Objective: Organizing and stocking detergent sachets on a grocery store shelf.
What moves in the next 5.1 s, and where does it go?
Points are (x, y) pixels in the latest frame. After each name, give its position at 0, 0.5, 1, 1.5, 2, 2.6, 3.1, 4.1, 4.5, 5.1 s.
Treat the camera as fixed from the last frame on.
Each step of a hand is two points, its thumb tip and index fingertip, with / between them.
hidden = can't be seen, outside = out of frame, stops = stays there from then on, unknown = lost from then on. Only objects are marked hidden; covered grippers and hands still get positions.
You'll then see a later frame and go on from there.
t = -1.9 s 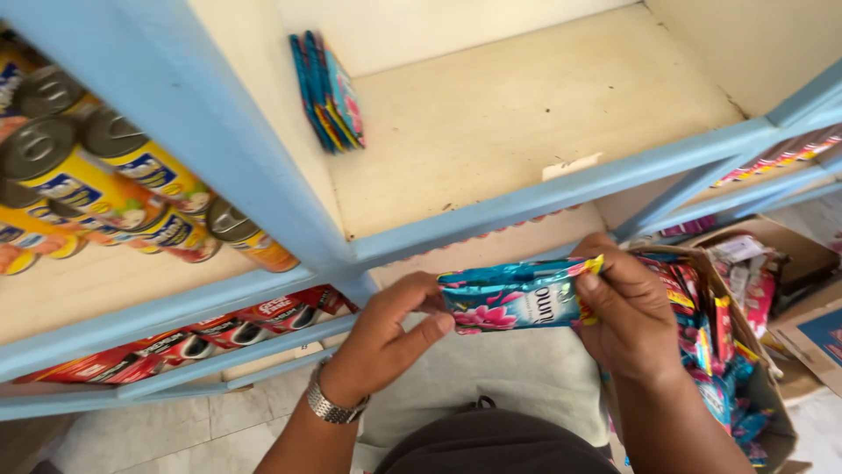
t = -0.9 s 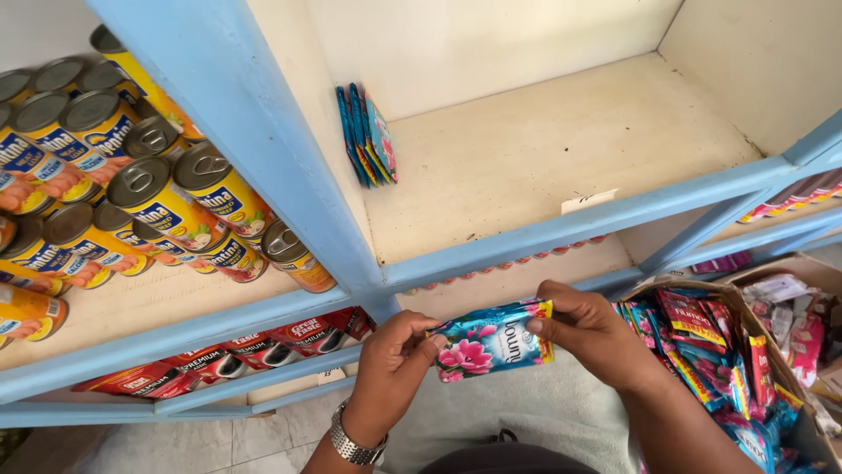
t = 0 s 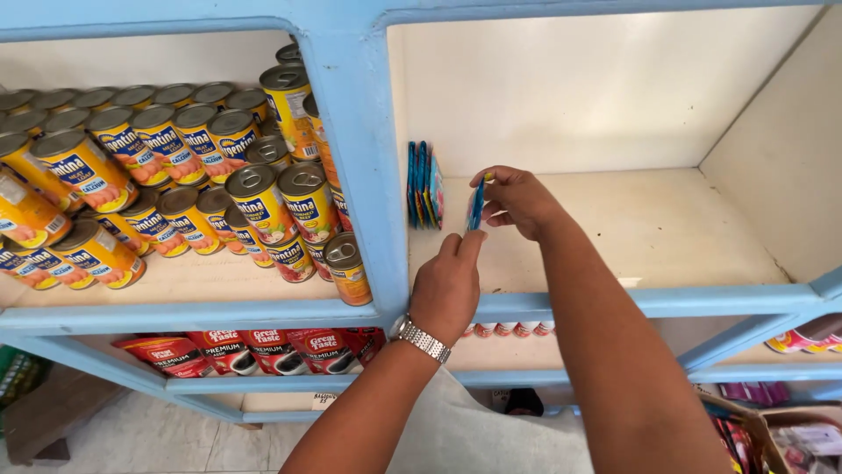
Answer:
teal floral Downy sachet bunch: (476, 207) (462, 192) (450, 172) (447, 172) (446, 176) (434, 174) hidden hidden hidden (452, 217)
left hand: (471, 258)/(482, 234) (465, 238)/(472, 215) (456, 219)/(458, 193) (463, 236)/(459, 198) (468, 241)/(466, 207) (472, 247)/(466, 209) (468, 247)/(466, 222) (480, 249)/(478, 223) (484, 251)/(481, 231) (499, 263)/(492, 235)
right hand: (482, 190)/(473, 186) (476, 186)/(472, 171) (462, 241)/(456, 177) (462, 222)/(455, 174) (455, 216)/(451, 170) (454, 211)/(442, 176) (464, 180)/(446, 173) (465, 170)/(448, 175) (467, 169)/(453, 171) (505, 203)/(498, 193)

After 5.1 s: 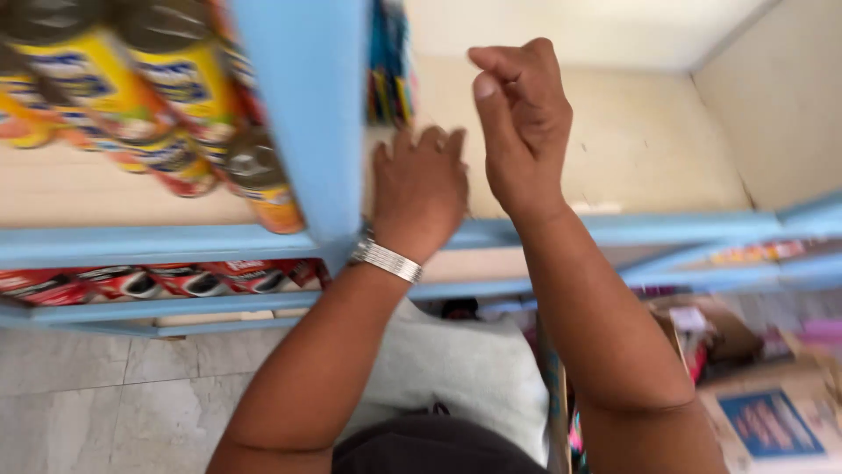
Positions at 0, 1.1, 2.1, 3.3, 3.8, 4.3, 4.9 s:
teal floral Downy sachet: hidden (650, 459) (464, 362) (399, 347) (397, 345) (388, 354) (390, 359)
left hand: (464, 171)/(459, 134) (451, 313)/(469, 308) (436, 354)/(447, 335) (367, 355)/(371, 336) (359, 340)/(363, 335) stops
right hand: (488, 85)/(481, 69) (647, 399)/(655, 386) (505, 354)/(506, 341) (420, 355)/(413, 344) (432, 340)/(427, 338) (421, 358)/(418, 354) (423, 351)/(419, 354)

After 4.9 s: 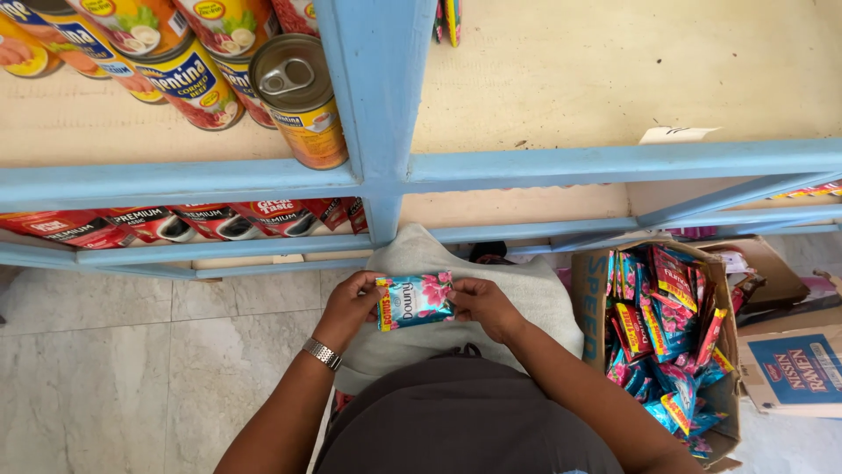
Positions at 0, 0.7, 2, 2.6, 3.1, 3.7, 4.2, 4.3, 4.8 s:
teal floral Downy sachet: (414, 300) (458, 241) outside outside outside (454, 2) outside stops
left hand: (382, 288)/(386, 281) (401, 270)/(405, 259) (476, 81)/(487, 52) (473, 81)/(487, 25) (472, 79)/(476, 12) (483, 93)/(497, 30) (487, 93)/(503, 48) (488, 96)/(502, 50) (491, 101)/(502, 54)
right hand: (450, 292)/(446, 295) (512, 227)/(508, 222) (511, 68)/outside (472, 48)/outside (454, 27)/outside outside outside outside outside

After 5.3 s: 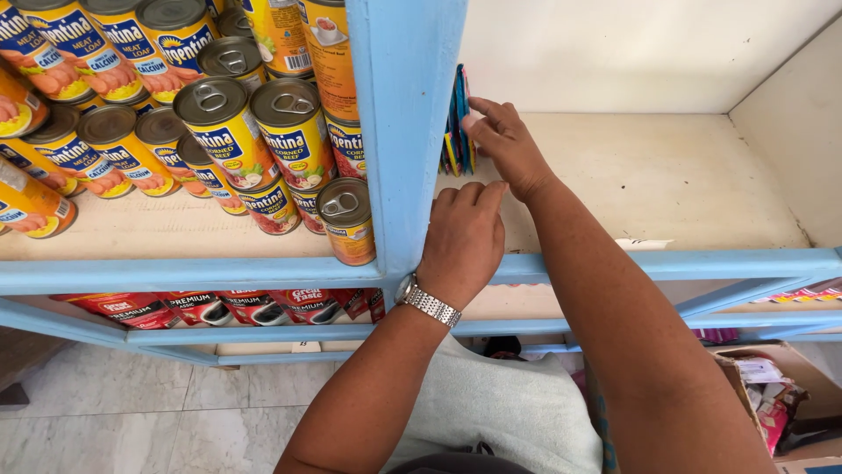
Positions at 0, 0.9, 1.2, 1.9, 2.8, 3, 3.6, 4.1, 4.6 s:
teal floral Downy sachet: hidden hidden hidden hidden outside outside (690, 465) (525, 407) (453, 384)
left hand: (494, 218)/(503, 184) (496, 215)/(505, 190) (497, 215)/(510, 186) (499, 219)/(511, 200) (458, 216)/(469, 205) (454, 215)/(465, 203) (475, 249)/(486, 246) (477, 410)/(489, 381) (440, 374)/(457, 361)
right hand: (467, 121)/(468, 101) (465, 160)/(460, 106) (471, 148)/(466, 109) (540, 146)/(538, 137) outside/(724, 465) outside/(707, 462) outside/(750, 473) (560, 394)/(582, 400) (488, 385)/(485, 366)

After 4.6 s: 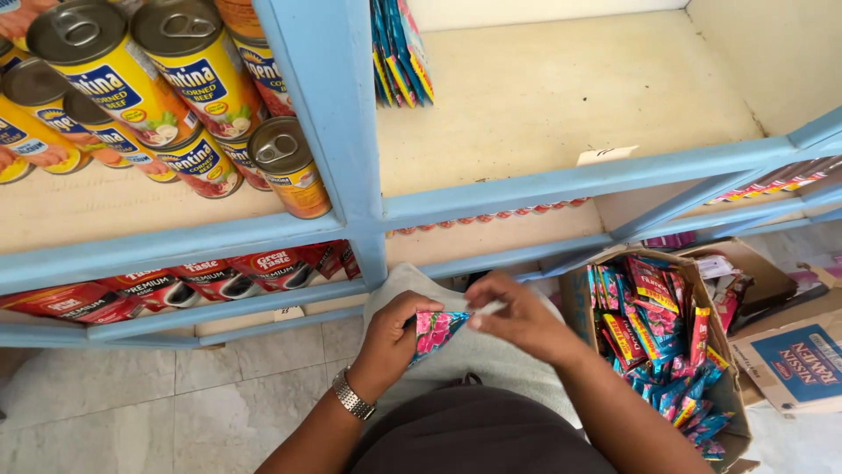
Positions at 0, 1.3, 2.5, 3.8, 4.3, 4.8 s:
teal floral Downy sachet: (438, 330) (456, 319) (447, 314) (429, 340) (461, 275) (427, 147)
left hand: (424, 323)/(439, 306) (438, 324)/(433, 321) (407, 318)/(413, 310) (391, 342)/(394, 331) (403, 312)/(404, 305) (398, 216)/(397, 201)
right hand: (474, 326)/(469, 308) (491, 301)/(490, 298) (480, 302)/(474, 286) (457, 331)/(457, 330) (513, 250)/(503, 239) (449, 77)/(441, 74)

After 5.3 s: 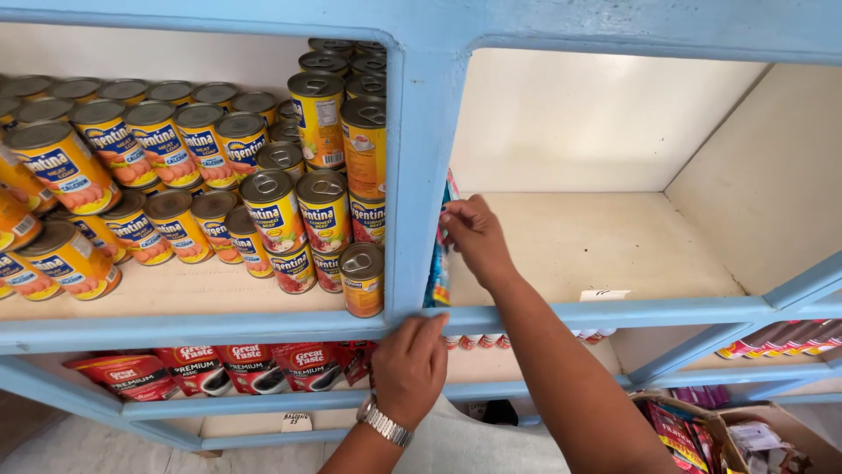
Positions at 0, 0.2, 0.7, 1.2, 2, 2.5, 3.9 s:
teal floral Downy sachet: (439, 263) (435, 277) (428, 283) (435, 279) (434, 283) (431, 253) (431, 253)
left hand: (437, 336)/(443, 318) (432, 367)/(437, 355) (408, 403)/(412, 393) (415, 421)/(420, 414) (427, 448)/(432, 448) (429, 469)/(435, 462) (449, 466)/(456, 456)
right hand: (444, 215)/(440, 216) (424, 222)/(422, 211) (421, 276)/(414, 257) (439, 259)/(433, 233) (423, 268)/(420, 227) (467, 268)/(472, 246) outside

